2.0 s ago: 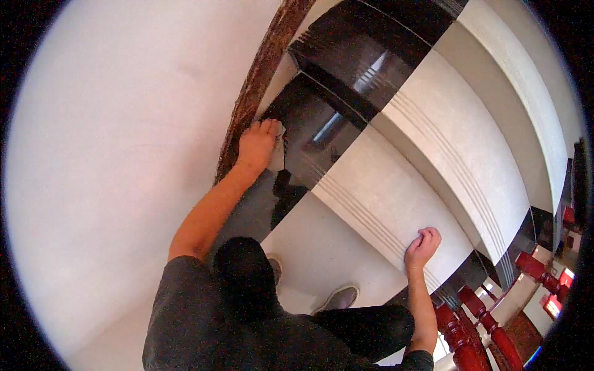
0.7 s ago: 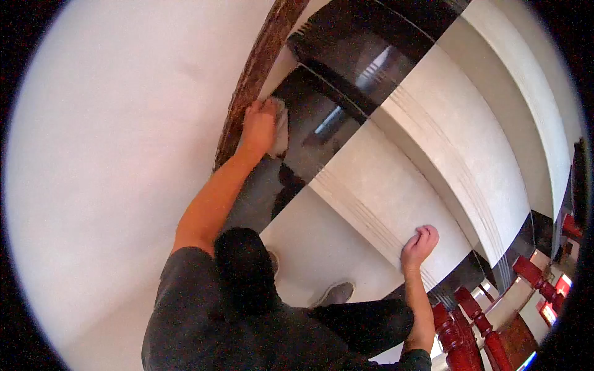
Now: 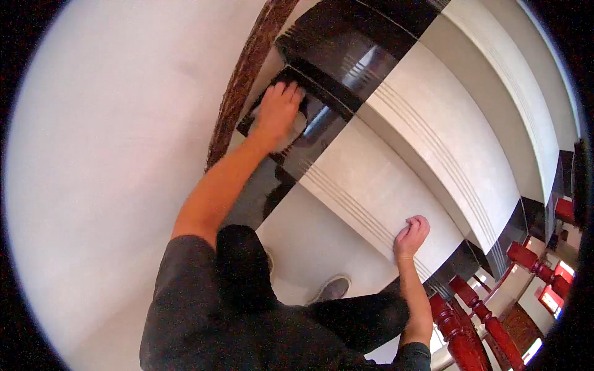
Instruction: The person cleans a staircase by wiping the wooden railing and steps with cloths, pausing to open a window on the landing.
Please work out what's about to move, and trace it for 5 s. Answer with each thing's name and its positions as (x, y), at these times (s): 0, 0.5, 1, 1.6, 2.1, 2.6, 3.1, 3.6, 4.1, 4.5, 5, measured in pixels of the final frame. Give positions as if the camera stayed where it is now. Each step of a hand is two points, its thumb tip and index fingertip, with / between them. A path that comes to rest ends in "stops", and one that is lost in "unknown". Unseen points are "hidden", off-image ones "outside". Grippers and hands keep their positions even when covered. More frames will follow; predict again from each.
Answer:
grey cloth: (288, 125) (277, 102) (283, 83) (282, 210) (338, 114) (306, 245) (343, 209) (287, 137) (379, 282) (387, 234) (378, 159)
left hand: (292, 104)/(300, 92) (283, 108)/(281, 90) (292, 90)/(291, 73) (285, 202)/(295, 192) (349, 121)/(334, 102) (300, 246)/(314, 233) (337, 223)/(346, 212) (284, 141)/(280, 125) (377, 283)/(386, 272) (370, 240)/(378, 224) (301, 164)/(304, 142)
right hand: (409, 229)/(410, 221) (409, 228)/(411, 221) (409, 229)/(412, 222) (410, 229)/(412, 223) (410, 228)/(412, 222) (405, 236)/(405, 232) (393, 230)/(392, 226) (428, 245)/(430, 241) (430, 243)/(433, 240) (373, 253)/(394, 227) (389, 175)/(386, 161)

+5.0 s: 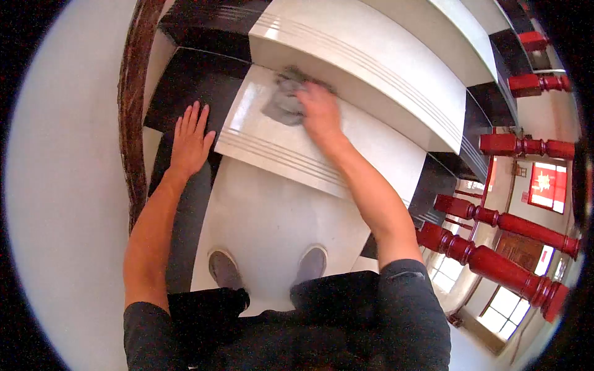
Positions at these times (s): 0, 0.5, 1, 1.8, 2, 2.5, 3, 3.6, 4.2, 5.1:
grey cloth: (291, 97) (348, 129) (335, 170) (343, 111) (249, 166) (251, 187) (235, 91) (236, 103) (202, 94) (222, 97)
left hand: (209, 131)/(204, 107) (208, 132)/(203, 107) (201, 130)/(202, 108) (194, 209)/(198, 193) (216, 203)/(220, 188) (229, 183)/(240, 157) (206, 88)/(197, 58) (202, 121)/(207, 111) (204, 127)/(208, 104) (183, 104)/(177, 85)
right hand: (308, 108)/(297, 92) (359, 149)/(365, 126) (334, 188)/(348, 163) (346, 128)/(354, 108) (262, 181)/(255, 158) (291, 197)/(274, 161) (299, 130)/(303, 128) (291, 128)/(288, 112) (228, 127)/(226, 119) (230, 142)/(231, 138)

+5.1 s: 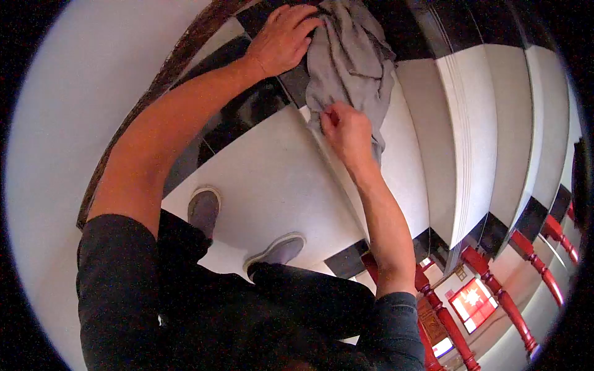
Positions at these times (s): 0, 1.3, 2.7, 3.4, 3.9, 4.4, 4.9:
left hand: (309, 39)/(325, 17) (301, 35)/(309, 11) stops
right hand: (325, 118)/(329, 114) (331, 131)/(337, 131) (326, 121)/(333, 120) (326, 120)/(332, 120) (334, 128)/(336, 127) (326, 121)/(328, 118) (319, 96)/(326, 96)

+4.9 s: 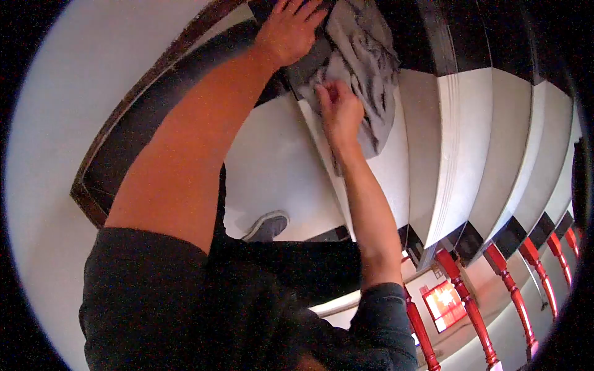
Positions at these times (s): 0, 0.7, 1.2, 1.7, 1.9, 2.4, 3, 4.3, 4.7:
grey cloth: (360, 74) (369, 92) (389, 211) (305, 175) (365, 202) (364, 193) (369, 213) (344, 185) (344, 186)
left hand: (312, 29)/(321, 9) (311, 24)/(327, 5) (288, 36)/(305, 20) (249, 283)/(275, 271) (229, 251)/(250, 236) (341, 174)/(346, 168) (321, 140)/(326, 130) (307, 132)/(337, 90) (310, 131)/(343, 98)
right hand: (317, 91)/(324, 92) (345, 70)/(355, 56) (422, 240)/(432, 225) (311, 176)/(313, 162) (371, 206)/(381, 198) (353, 191)/(372, 185) (360, 210)/(371, 208) (341, 166)/(349, 164) (340, 172)/(348, 169)

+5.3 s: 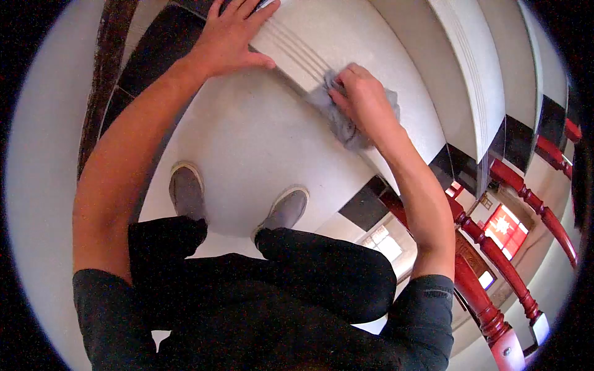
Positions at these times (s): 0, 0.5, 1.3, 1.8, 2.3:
grey cloth: (351, 109) (344, 106) (367, 126) (422, 122) (429, 155)
left hand: (269, 66)/(270, 2) (271, 65)/(271, 3) (269, 61)/(284, 3) (271, 64)/(282, 1) (156, 107)/(177, 70)
right hand: (334, 90)/(341, 83) (329, 87)/(336, 79) (361, 149)/(372, 126) (413, 119)/(425, 114) (431, 162)/(438, 155)

